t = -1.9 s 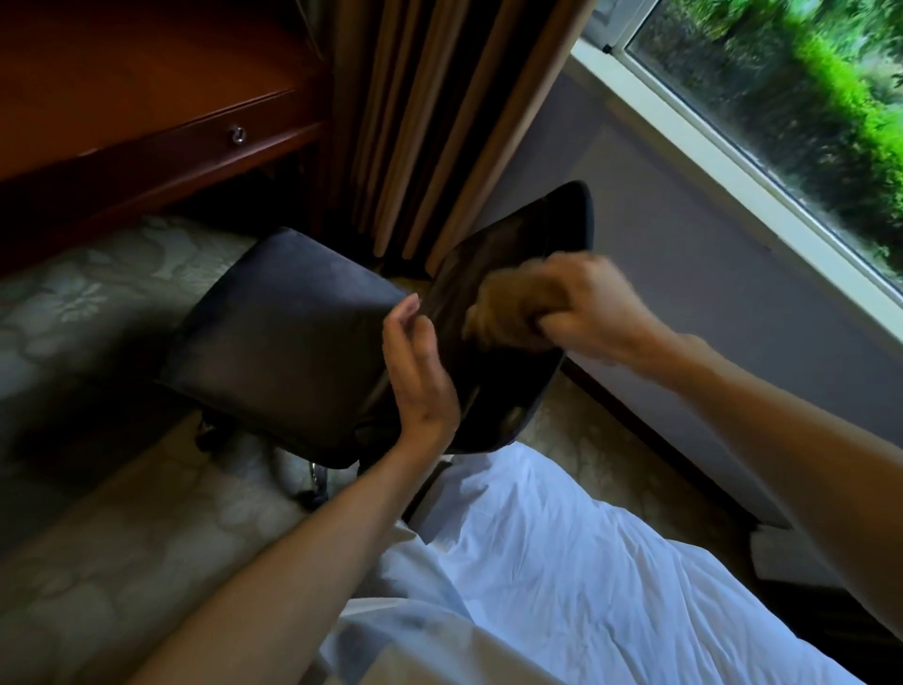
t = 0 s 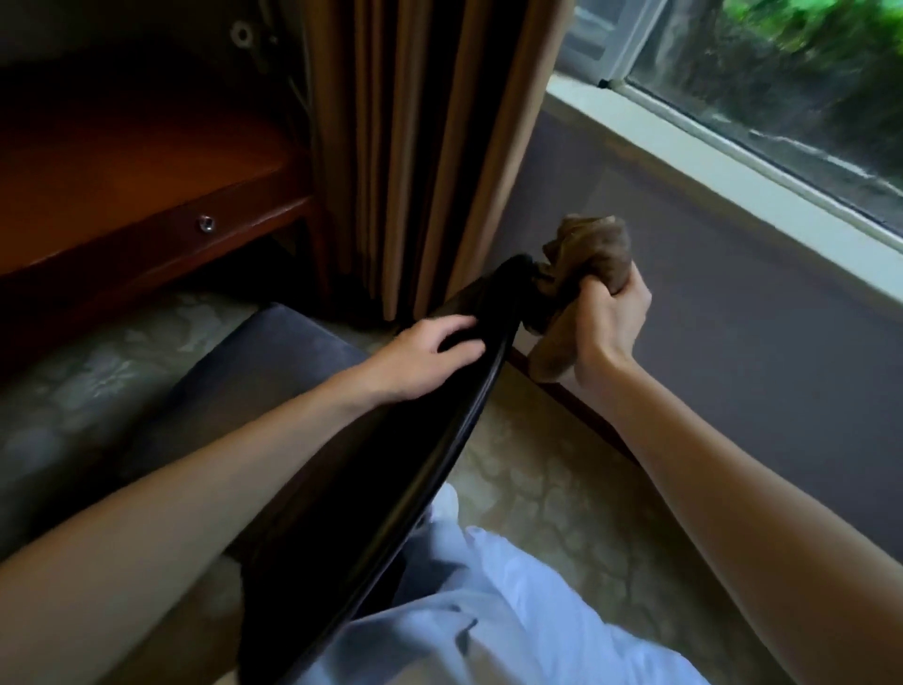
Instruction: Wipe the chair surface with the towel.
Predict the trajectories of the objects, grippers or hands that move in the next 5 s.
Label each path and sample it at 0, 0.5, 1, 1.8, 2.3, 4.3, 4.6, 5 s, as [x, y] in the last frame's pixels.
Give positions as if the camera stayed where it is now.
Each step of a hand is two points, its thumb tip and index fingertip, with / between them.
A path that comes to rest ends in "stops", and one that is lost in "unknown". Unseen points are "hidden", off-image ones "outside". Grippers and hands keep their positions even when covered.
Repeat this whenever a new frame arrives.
brown towel: [581, 275] [532, 245] [560, 287] [542, 442] [639, 351] [437, 445] [320, 506] [462, 422]
black office chair: [346, 473] [428, 476] [430, 527] [416, 565] [410, 526] [385, 515] [417, 502] [396, 516]
left hand: [482, 348]/[475, 323] [466, 365]/[464, 337] [361, 516]/[277, 483] [252, 595]/[271, 517] [121, 642]/[170, 580] [210, 525]/[283, 495] [174, 577]/[277, 489] [132, 601]/[263, 496]
right hand: [590, 295]/[578, 267] [544, 274]/[533, 236] [562, 285]/[554, 262] [490, 507]/[501, 418] [624, 379]/[635, 330] [396, 477]/[454, 420] [320, 589]/[269, 580] [442, 453]/[417, 400]

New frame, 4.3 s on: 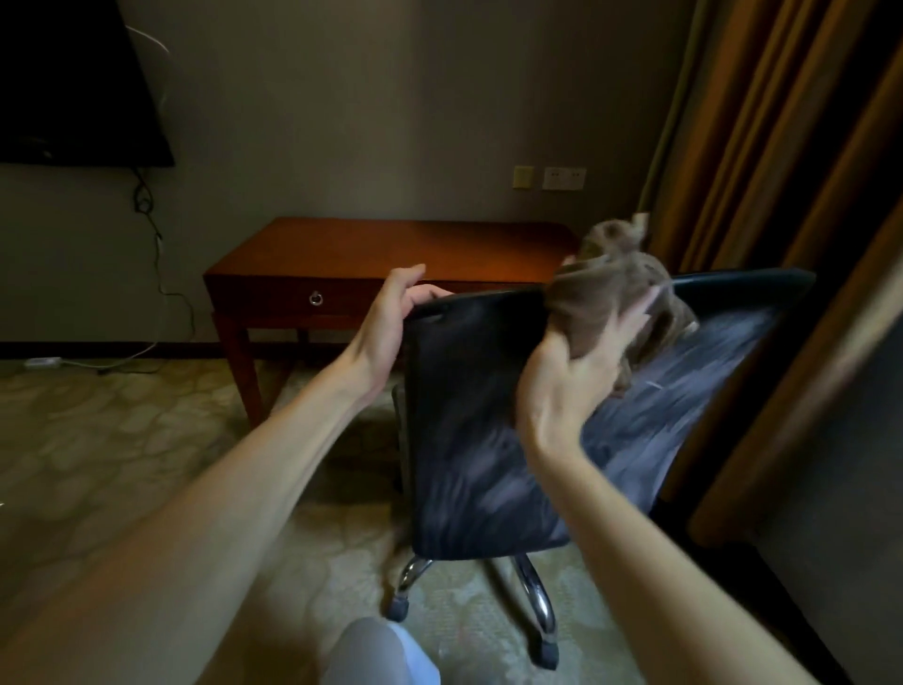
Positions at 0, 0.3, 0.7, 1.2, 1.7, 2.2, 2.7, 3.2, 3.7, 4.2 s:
brown towel: [614, 297] [477, 384] [655, 351] [517, 322] [457, 387] [467, 320] [497, 439] [593, 353] [546, 490] [527, 513]
black office chair: [522, 431] [560, 446] [531, 446] [524, 445] [518, 456] [517, 448] [530, 421] [522, 476] [552, 436] [578, 424]
left hand: [422, 264]/[465, 316] [390, 260]/[462, 322] [365, 261]/[452, 316] [334, 254]/[439, 316] [342, 265]/[443, 314] [331, 257]/[434, 304] [349, 269]/[448, 304] [366, 307]/[432, 346] [444, 335]/[441, 321] [524, 467]/[504, 408]
right hand: [557, 325]/[643, 256] [427, 465]/[407, 406] [615, 338]/[614, 329] [443, 368]/[421, 346] [467, 394]/[456, 371] [401, 371]/[396, 357] [475, 471]/[461, 458] [632, 315]/[629, 277] [612, 422]/[561, 434] [594, 413]/[527, 425]

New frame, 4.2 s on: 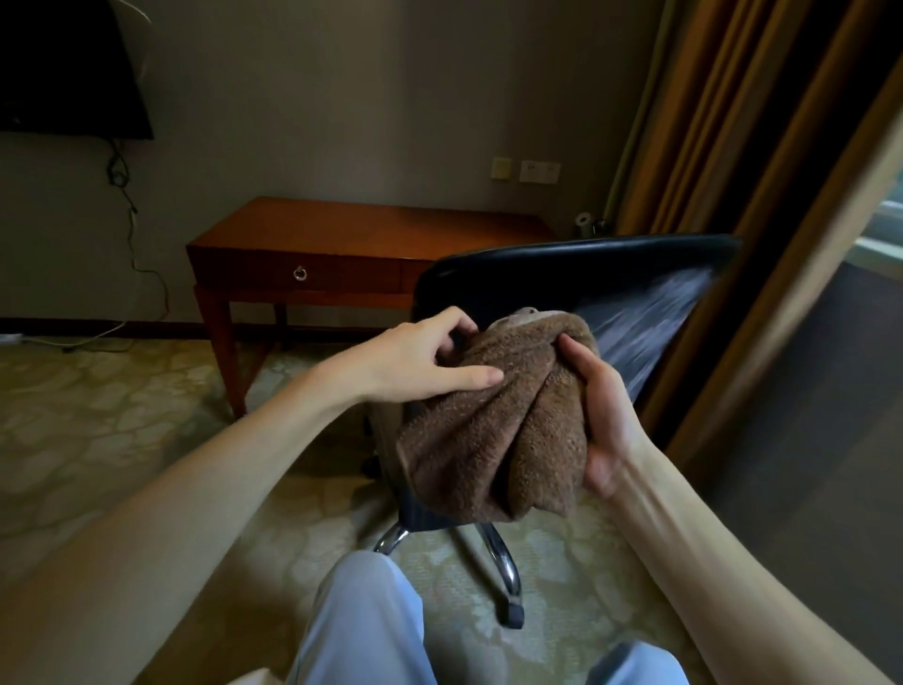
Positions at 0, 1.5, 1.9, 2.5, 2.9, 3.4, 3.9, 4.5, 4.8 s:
brown towel: [501, 417] [461, 338] [462, 338] [431, 399] [507, 310] [425, 388] [472, 349] [467, 343] [427, 415]
black office chair: [543, 346] [505, 364] [509, 363] [487, 352] [484, 373] [481, 348] [490, 354] [492, 357] [483, 349]
left hand: [500, 369]/[483, 337] [338, 234]/[420, 295] [349, 263]/[413, 304] [379, 308]/[402, 316] [383, 328]/[398, 333] [376, 324]/[391, 340] [367, 333]/[377, 333] [369, 332]/[376, 341] [364, 332]/[371, 339]
right hand: [557, 335]/[502, 350] [433, 374]/[404, 353] [447, 374]/[418, 363] [424, 439]/[399, 420] [479, 352]/[459, 330] [407, 422]/[386, 405] [450, 392]/[434, 379] [443, 390]/[415, 353] [415, 446]/[387, 429]

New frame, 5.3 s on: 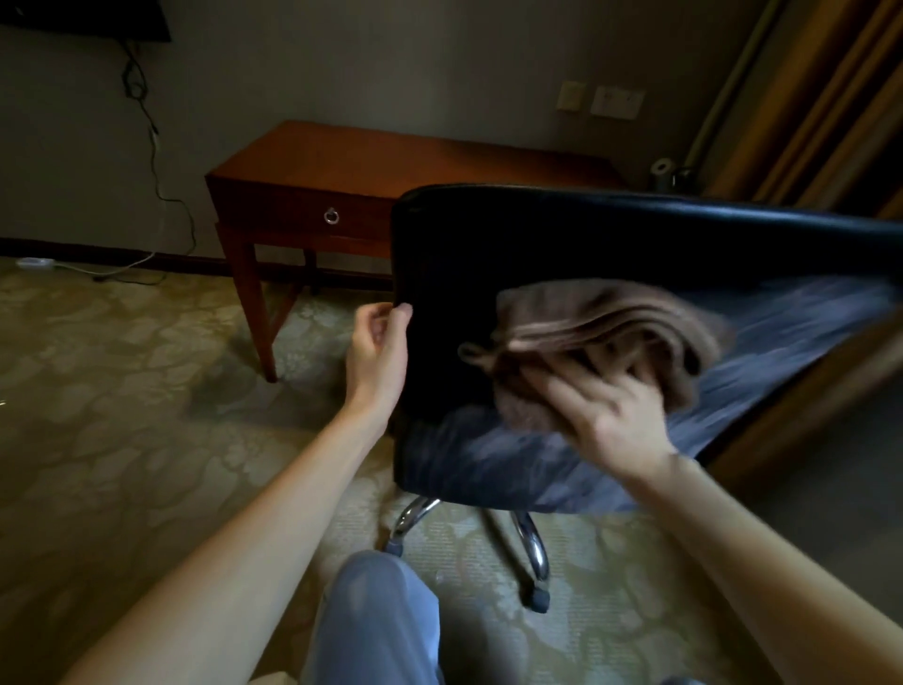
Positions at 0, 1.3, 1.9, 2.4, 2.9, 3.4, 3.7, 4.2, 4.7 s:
brown towel: [607, 339] [610, 371] [781, 281] [672, 381] [838, 321] [675, 422] outside [719, 429] [775, 457]
black office chair: [578, 353] [603, 345] [581, 369] [586, 358] [603, 371] [597, 370] [609, 390] [614, 377] [618, 387]
left hand: [401, 307]/[396, 308] [470, 247]/[463, 165] [580, 236]/[566, 186] [584, 243]/[589, 182] [671, 257]/[695, 204] [624, 250]/[653, 195] [675, 272]/[700, 207] [671, 259]/[692, 203] [711, 280]/[754, 204]
right hand: [547, 385]/[528, 360] [577, 414]/[545, 391] [669, 305]/[652, 278] [629, 422]/[599, 403] [723, 343]/[722, 303] [642, 460]/[608, 436] [831, 372]/[827, 322] [688, 466]/[663, 399] [799, 483]/[809, 417]

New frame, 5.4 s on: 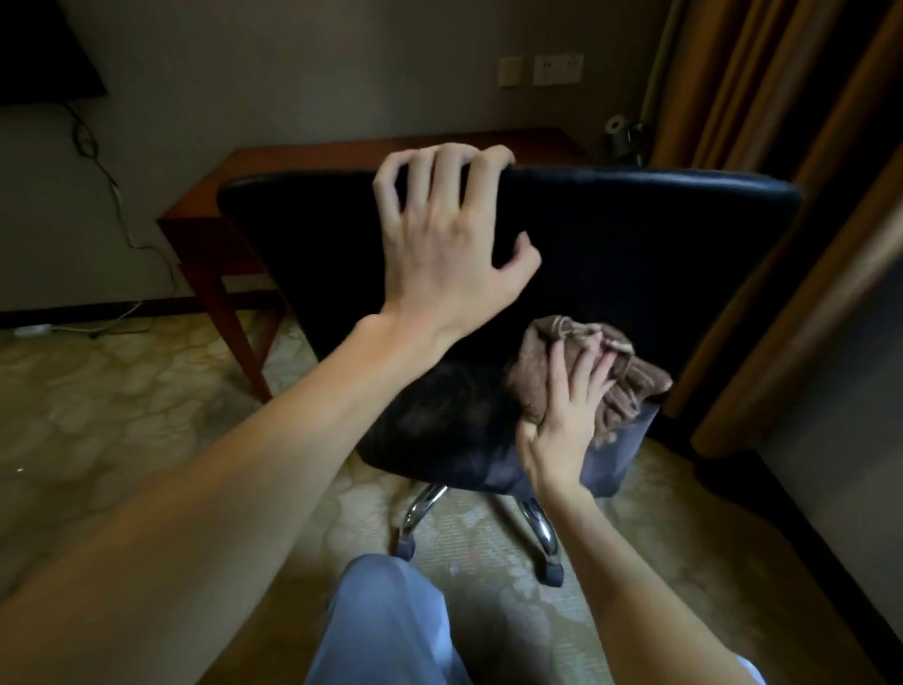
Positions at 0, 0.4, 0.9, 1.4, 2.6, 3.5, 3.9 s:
brown towel: [581, 374] [693, 398] [589, 361] [509, 423] [444, 437] [548, 395] [410, 441]
black office chair: [501, 339] [517, 341] [517, 329] [527, 327] [529, 336] [521, 330] [522, 334]
left hand: [517, 230]/[492, 169] [503, 231]/[495, 150] [463, 230]/[413, 184] [419, 236]/[387, 169] [377, 263]/[322, 172] [385, 386]/[335, 335] [372, 409]/[378, 356]
right hand: [535, 417]/[559, 337] [699, 419]/[718, 350] [547, 404]/[603, 341] [520, 384]/[523, 356] [457, 416]/[465, 376] [523, 405]/[561, 388] [395, 463]/[403, 427]

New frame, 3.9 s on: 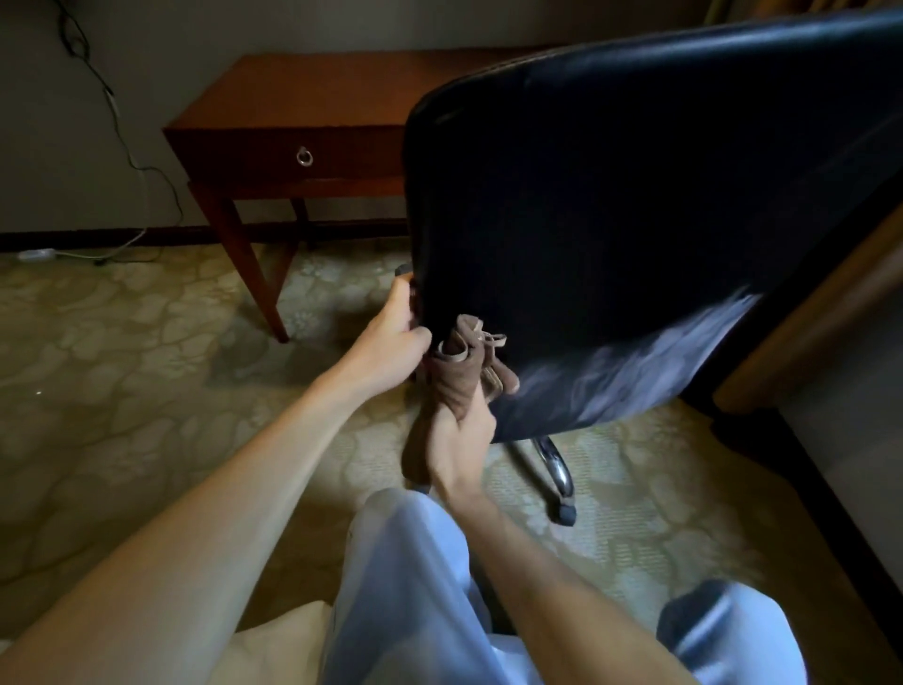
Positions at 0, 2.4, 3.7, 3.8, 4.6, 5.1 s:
brown towel: [459, 374] hidden hidden [487, 441] [606, 479] [585, 317]
black office chair: [593, 261] [515, 284] [506, 291] [511, 290] [580, 260] [555, 244]
left hand: [420, 338]/[428, 281] [396, 341]/[431, 340] [393, 352]/[418, 347] [390, 357]/[416, 347] [450, 376]/[426, 353] [444, 374]/[426, 358]

